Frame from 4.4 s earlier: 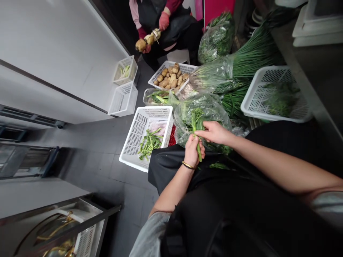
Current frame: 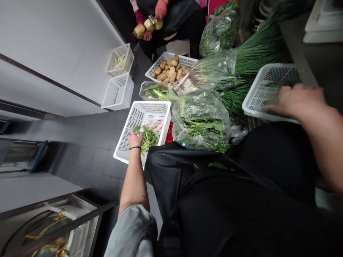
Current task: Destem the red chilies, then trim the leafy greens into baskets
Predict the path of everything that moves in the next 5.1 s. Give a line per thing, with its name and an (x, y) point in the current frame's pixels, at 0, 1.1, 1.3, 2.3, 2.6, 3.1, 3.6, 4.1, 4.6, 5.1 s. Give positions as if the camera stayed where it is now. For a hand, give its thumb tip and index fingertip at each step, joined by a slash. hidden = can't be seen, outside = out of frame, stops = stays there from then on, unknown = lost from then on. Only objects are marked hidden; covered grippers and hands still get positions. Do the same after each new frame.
bunch of broccolini stalks: hidden hidden (197, 133) (184, 132) (191, 133) (190, 136) (190, 132) (188, 134) (186, 133) (182, 138)
left hand: (143, 130)/(136, 127) (200, 138)/(195, 120) (201, 138)/(208, 133) (197, 144)/(194, 143) (204, 149)/(200, 148) (203, 150)/(199, 148) (202, 144)/(195, 141) (194, 144)/(194, 141) (193, 142)/(190, 141) (191, 143)/(188, 143)

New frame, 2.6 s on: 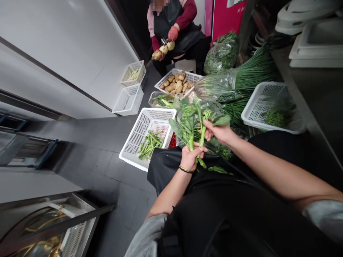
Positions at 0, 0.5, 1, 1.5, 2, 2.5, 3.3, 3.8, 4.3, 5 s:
bunch of broccolini stalks: (193, 133) (192, 136) (192, 133) (190, 134) (189, 133) (185, 137) (146, 133) (188, 135) (187, 130) (198, 133)
left hand: (204, 147)/(201, 148) (203, 147)/(200, 148) (202, 143)/(197, 141) (195, 142)/(195, 141) (195, 141)/(192, 142) (193, 142)/(190, 142) (158, 138)/(155, 138) (196, 141)/(199, 140) (197, 138)/(193, 138) (206, 145)/(200, 138)
right hand: (201, 125)/(201, 132) (204, 125)/(201, 129) (201, 133)/(207, 135) (204, 126)/(205, 131) (222, 149)/(225, 147) (203, 126)/(208, 134) (221, 107)/(220, 115) (192, 131)/(197, 137) (206, 131)/(207, 139) (205, 127)/(211, 137)

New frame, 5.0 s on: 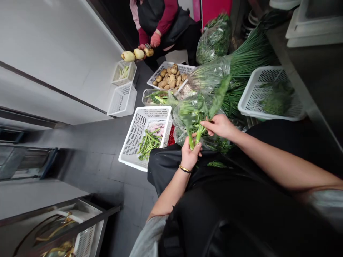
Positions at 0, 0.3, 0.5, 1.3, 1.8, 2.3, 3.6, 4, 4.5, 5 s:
bunch of broccolini stalks: (194, 131) (190, 131) (192, 131) (189, 137) (196, 142) (194, 139) hidden (188, 127) (194, 132) (199, 140)
left hand: (203, 143)/(197, 135) (200, 142)/(194, 133) (201, 143)/(195, 135) (201, 148)/(196, 136) (205, 150)/(201, 143) (203, 147)/(200, 144) unknown
right hand: (201, 125)/(207, 134) (207, 125)/(209, 131) (201, 122)/(203, 125) (201, 144)/(201, 144) (211, 138)/(216, 142) (202, 126)/(210, 133) (224, 142)/(228, 139) (191, 124)/(191, 126) (199, 135)/(207, 140) (199, 132)/(204, 136)

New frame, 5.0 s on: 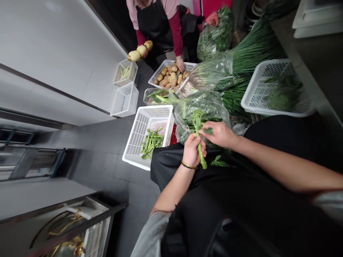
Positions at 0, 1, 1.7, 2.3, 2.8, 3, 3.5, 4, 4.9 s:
bunch of broccolini stalks: (199, 140) (197, 146) (196, 145) (194, 147) hidden hidden hidden hidden hidden
clear plastic bag of broccolini: (204, 116) (204, 116) (204, 116) (204, 116) (204, 116) (204, 116) (195, 118) (195, 119) (198, 120)
left hand: (201, 137)/(201, 137) (198, 137)/(198, 141) (193, 137)/(197, 140) (189, 133)/(195, 139) (160, 126)/(158, 124) (191, 135)/(191, 131) (192, 134)/(192, 131) (191, 135)/(191, 133) (199, 147)/(201, 143)
right hand: (200, 132)/(205, 136) (199, 142)/(206, 145) (205, 136)/(209, 137) (203, 143)/(199, 144) (222, 112)/(222, 109) (205, 128)/(202, 127) (191, 103)/(193, 101) (193, 111)/(194, 106) (191, 114)/(197, 120)

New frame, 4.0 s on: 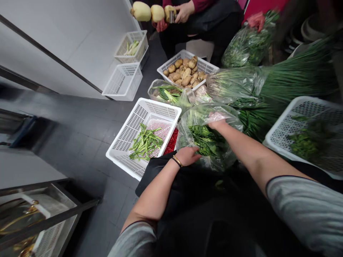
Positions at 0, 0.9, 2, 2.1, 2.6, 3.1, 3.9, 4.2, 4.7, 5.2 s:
bunch of leafy broccolini stalks: hidden (214, 162) (189, 155) (187, 158) (196, 162) (200, 165) (210, 166) (203, 165) (210, 171) (194, 167)
clear plastic bag of broccolini: (208, 136) (240, 167) stops
left hand: (201, 157)/(201, 152) (218, 186)/(218, 177) (201, 168)/(197, 166) (201, 171)/(195, 167) (211, 176)/(208, 173) (212, 182)/(203, 175) (227, 186)/(219, 178) (216, 184)/(212, 180) (223, 192)/(212, 178) (215, 182)/(208, 178)
right hand: (206, 124)/(207, 118) (220, 140)/(222, 149) (222, 193)/(219, 188) (222, 185)/(220, 187) (222, 172)/(207, 171) (243, 172)/(243, 169) (229, 160)/(228, 164) (230, 196)/(225, 184) (237, 195)/(229, 184) (221, 184)/(224, 182)

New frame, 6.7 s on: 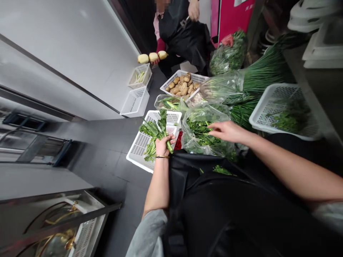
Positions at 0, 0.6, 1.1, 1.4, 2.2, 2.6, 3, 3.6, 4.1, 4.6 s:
bunch of leafy broccolini stalks: (160, 131) (183, 136) (164, 137) (167, 134) (197, 134) (197, 133) (191, 134) (194, 135) (186, 136) (190, 140)
left hand: (170, 134)/(169, 135) (192, 142)/(190, 138) (171, 137)/(171, 139) (172, 135)/(174, 135) (205, 140)/(202, 141) (209, 141)/(201, 139) (199, 141)/(193, 136) (205, 142)/(199, 133) (189, 141)/(192, 135) (202, 146)/(198, 142)
right hand: (211, 133)/(208, 129) (197, 132)/(197, 135) (192, 128)/(193, 128) (182, 119)/(183, 119) (204, 130)/(208, 134) (203, 133)/(213, 140) (204, 137)/(203, 140) (205, 128)/(209, 133) (204, 143)/(204, 143) (200, 138)/(208, 142)

